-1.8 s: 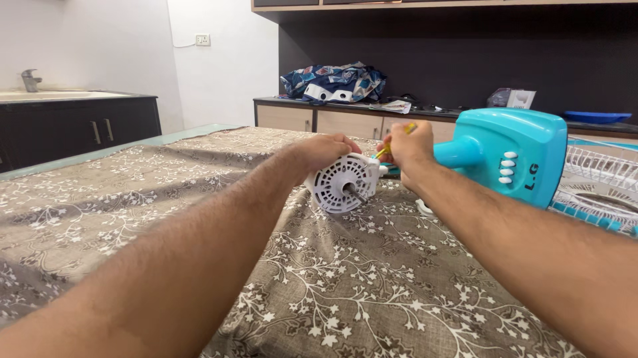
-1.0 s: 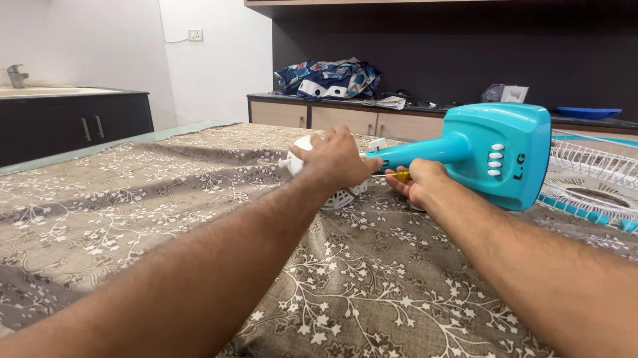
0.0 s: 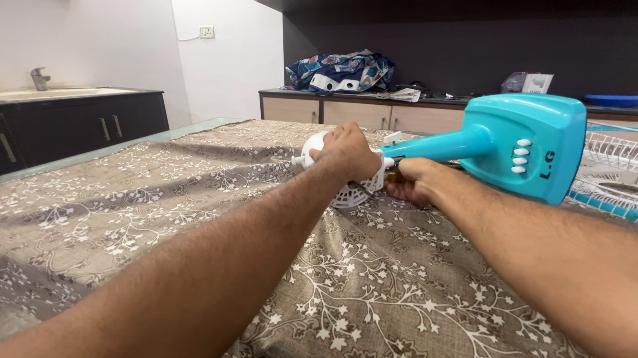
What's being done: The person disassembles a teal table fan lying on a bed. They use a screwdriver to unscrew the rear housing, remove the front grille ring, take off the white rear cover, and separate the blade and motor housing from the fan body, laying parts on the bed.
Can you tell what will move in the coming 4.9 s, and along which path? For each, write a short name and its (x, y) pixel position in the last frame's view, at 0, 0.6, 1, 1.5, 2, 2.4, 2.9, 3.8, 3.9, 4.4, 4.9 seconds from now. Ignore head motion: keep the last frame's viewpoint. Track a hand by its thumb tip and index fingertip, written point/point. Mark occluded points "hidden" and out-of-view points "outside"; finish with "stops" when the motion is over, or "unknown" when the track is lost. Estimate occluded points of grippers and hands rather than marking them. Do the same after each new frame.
teal table fan with white motor housing: (471, 142) (473, 146) (476, 144) (477, 147) (493, 110) (483, 110) (483, 109) (471, 145) (471, 145) (462, 141) (466, 136)
yellow screwdriver: (391, 177) (391, 175) (403, 176) (375, 117) (316, 119) (295, 123) (307, 126) (336, 104) (335, 104) (319, 120) (350, 123)
round white perforated motor cover: (357, 190) (354, 186) (354, 185) (353, 178) (354, 178) (354, 176) (355, 177) (347, 184) (347, 184) (349, 193) (348, 183)
left hand: (379, 160)/(350, 133) (379, 162)/(352, 132) (371, 159)/(357, 148) (342, 180)/(316, 161) (338, 184)/(320, 168) (335, 182)/(323, 173) (335, 180)/(323, 171) (337, 186)/(321, 174) (337, 185)/(323, 174) (337, 182)/(328, 168) (344, 186)/(328, 175)
right hand: (393, 166)/(382, 170) (400, 159)/(409, 160) (425, 156)/(431, 158) (387, 93)/(395, 87) (302, 110)/(298, 105) (286, 122)/(282, 122) (303, 129)/(301, 123) (321, 98)/(326, 100) (319, 99)/(325, 100) (305, 117)/(311, 113) (338, 117)/(341, 117)

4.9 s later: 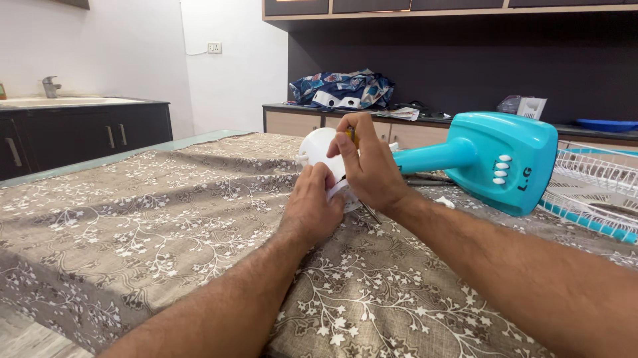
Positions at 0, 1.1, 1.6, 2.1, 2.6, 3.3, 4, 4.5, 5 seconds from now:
yellow screwdriver: (350, 139) (358, 120) (375, 137) (430, 204) (397, 185) (382, 202) (374, 203) (377, 202) (399, 181)
round white perforated motor cover: (347, 195) (355, 187) (355, 187) (354, 187) (351, 166) (345, 163) (346, 151) (348, 157) (366, 125)
left hand: (343, 198)/(329, 187) (346, 206)/(335, 152) (347, 208)/(333, 156) (343, 193)/(330, 159) (339, 165)/(326, 149) (343, 184)/(319, 188) (344, 174)/(309, 156) (352, 192)/(323, 132) (367, 166)/(339, 103)
right hand: (339, 134)/(342, 133) (343, 113)/(348, 110) (387, 116)/(379, 119) (401, 169)/(402, 192) (372, 173)/(371, 188) (355, 176)/(354, 187) (353, 172)/(354, 182) (356, 179)/(358, 181) (377, 147)/(370, 154)

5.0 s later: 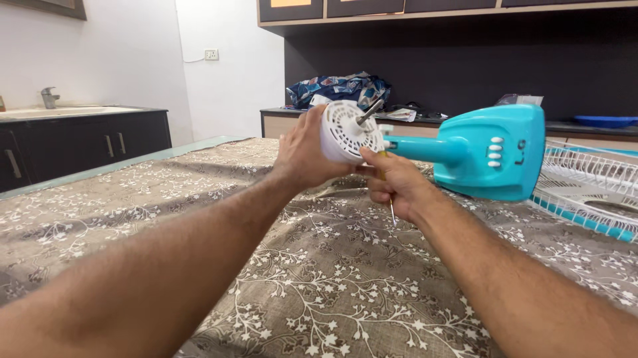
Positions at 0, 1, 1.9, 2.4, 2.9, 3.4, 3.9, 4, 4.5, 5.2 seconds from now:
teal table fan with white motor housing: (449, 152) (421, 151) (421, 151) (428, 144) (421, 149) stops
yellow screwdriver: (388, 184) (383, 183) (361, 168) (367, 157) (361, 172) (353, 179) (352, 170) (347, 164) (351, 175) (360, 155)
round white perforated motor cover: (353, 128) (341, 139) (345, 139) (343, 138) (346, 140) (347, 139) (349, 141) (349, 140) (346, 141) (345, 138)
left hand: (355, 170)/(326, 107) (352, 173)/(304, 126) (350, 185)/(313, 115) (346, 187)/(312, 115) (349, 189)/(315, 114) (348, 189)/(316, 116) (353, 187)/(319, 116) (352, 187)/(318, 116) (351, 191)/(313, 117) (349, 190)/(313, 115)
right hand: (365, 150)/(359, 157) (397, 181)/(392, 183) (357, 175)/(361, 179) (367, 165)/(369, 164) (352, 181)/(360, 182) (350, 188)/(356, 187) (347, 178)/(354, 185) (343, 170)/(353, 178) (347, 184)/(360, 184) (356, 164)/(371, 178)

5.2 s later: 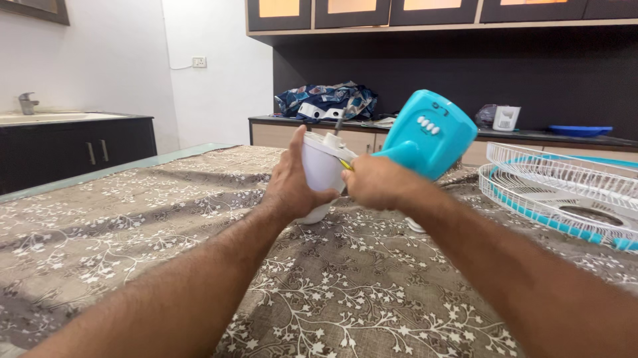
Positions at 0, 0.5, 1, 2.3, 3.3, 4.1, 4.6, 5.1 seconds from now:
teal table fan with white motor housing: (404, 155) (407, 145) (404, 159) (395, 161) (399, 158) (396, 158) (389, 165) (387, 165)
yellow screwdriver: (346, 164) (407, 176) (376, 174) (364, 178) hidden (351, 147) (360, 170) (369, 187)
round white perforated motor cover: (331, 147) (337, 149) (337, 155) (328, 146) (328, 144) (323, 140) (318, 135) (318, 133)
left hand: (335, 198)/(300, 125) (335, 201)/(307, 125) (355, 179)/(315, 128) (344, 170)/(305, 129) (343, 167)/(304, 129) (336, 142)/(304, 138) (333, 149)/(300, 129) (333, 148)/(302, 127)
right hand: (342, 173)/(357, 186) (390, 174)/(391, 192) (365, 161)/(362, 175) (368, 177)/(359, 190) (347, 154)/(351, 179) (345, 149)/(349, 165) (358, 170)/(354, 190) (363, 182)/(352, 196)

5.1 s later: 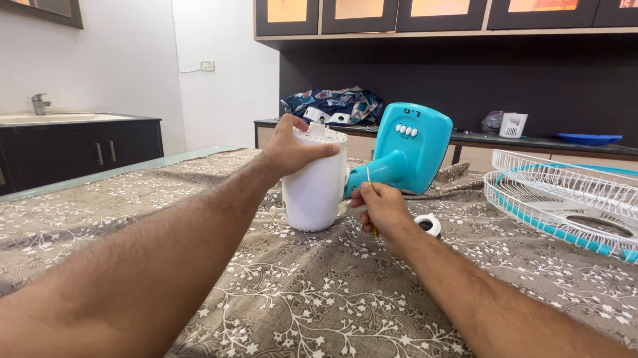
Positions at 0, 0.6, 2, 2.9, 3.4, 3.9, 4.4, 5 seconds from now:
teal table fan with white motor housing: (389, 167) (389, 167) (393, 164) (427, 168) (423, 169) (423, 171) (425, 170) (416, 169)
yellow screwdriver: (371, 189) (384, 194) (426, 180) (364, 209) (360, 214) (404, 203) (390, 196) (403, 209)
round white perforated motor cover: (319, 134) (323, 115) (383, 221) stops
left hand: (334, 149)/(304, 128) (341, 135)/(304, 101) (325, 133)/(296, 124) (338, 172)/(337, 171) (328, 182)/(326, 178) (307, 205)/(308, 189) (301, 220)/(300, 182) (334, 224)/(325, 186)
right hand: (364, 184)/(353, 198) (379, 189)/(367, 199) (414, 186)/(420, 186) (354, 176)/(337, 193) (346, 181)/(331, 201) (390, 178)/(385, 191) (374, 191)/(374, 201) (403, 166)/(405, 184)

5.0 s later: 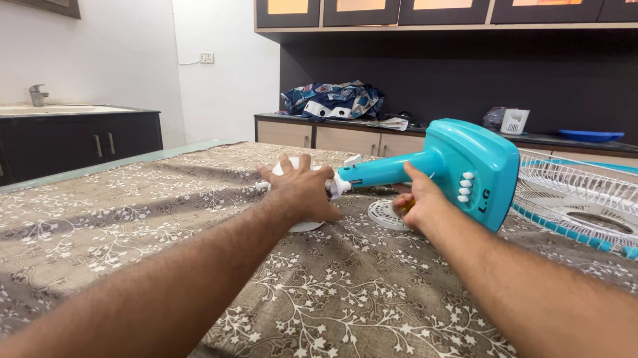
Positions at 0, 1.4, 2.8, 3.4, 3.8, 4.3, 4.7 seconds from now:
teal table fan with white motor housing: (421, 166) (443, 184) stops
yellow screwdriver: (407, 206) (439, 197) stops
left hand: (338, 219)/(330, 181) (353, 174)/(354, 170) (356, 165)/(351, 159) (357, 177)/(359, 164) (337, 162)/(335, 156) (357, 176)/(358, 170) (356, 174)/(356, 169)
right hand: (407, 163)/(409, 181) (416, 171)/(418, 191) stops

